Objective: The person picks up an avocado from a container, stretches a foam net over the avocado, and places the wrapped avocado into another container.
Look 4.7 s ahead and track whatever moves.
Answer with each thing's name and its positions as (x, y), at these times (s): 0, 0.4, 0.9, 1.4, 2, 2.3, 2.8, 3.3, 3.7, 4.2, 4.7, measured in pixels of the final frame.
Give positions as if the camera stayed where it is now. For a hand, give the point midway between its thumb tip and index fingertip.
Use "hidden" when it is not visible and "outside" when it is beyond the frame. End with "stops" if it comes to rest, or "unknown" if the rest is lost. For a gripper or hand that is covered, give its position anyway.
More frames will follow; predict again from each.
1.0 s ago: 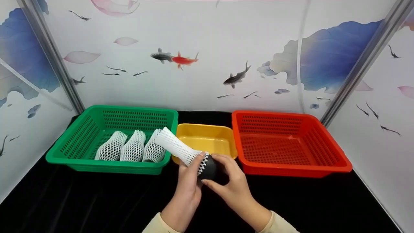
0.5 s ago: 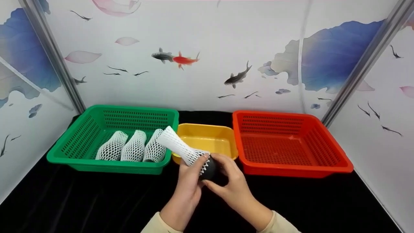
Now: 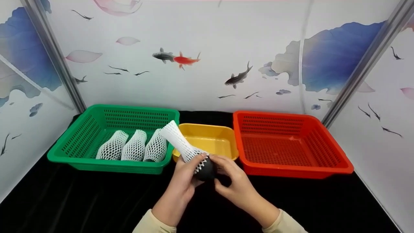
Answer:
dark avocado: (202, 168) (205, 170) (207, 175) (208, 168) (212, 156) (213, 152) (215, 148) (213, 148) (206, 150) (191, 150) (157, 144)
white foam net sleeve: (185, 147) (190, 147) (199, 148) (203, 143) (210, 136) (212, 137) (213, 138) (211, 139) (205, 141) (191, 141) (158, 135)
left hand: (204, 152) (206, 153) (216, 157) (214, 150) (217, 143) (220, 145) (222, 147) (221, 148) (214, 151) (193, 145) (162, 141)
right hand: (216, 170) (219, 171) (218, 175) (219, 171) (223, 163) (224, 162) (226, 161) (225, 162) (220, 164) (204, 164) (186, 162)

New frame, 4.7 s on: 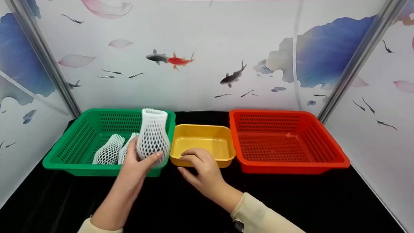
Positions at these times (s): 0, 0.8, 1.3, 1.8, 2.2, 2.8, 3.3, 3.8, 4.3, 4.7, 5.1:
dark avocado: (153, 147) (106, 145) (86, 139) (83, 141) (80, 139) (88, 145) (90, 146) (90, 147) stops
white foam net sleeve: (153, 138) (106, 137) (86, 132) (85, 135) (83, 134) (92, 141) (94, 142) (95, 143) stops
left hand: (158, 143) (109, 141) (89, 137) (86, 143) (84, 145) (88, 150) (90, 149) (88, 147) (91, 149) (91, 151) (88, 144)
right hand: (183, 164) (155, 167) (153, 165) stops

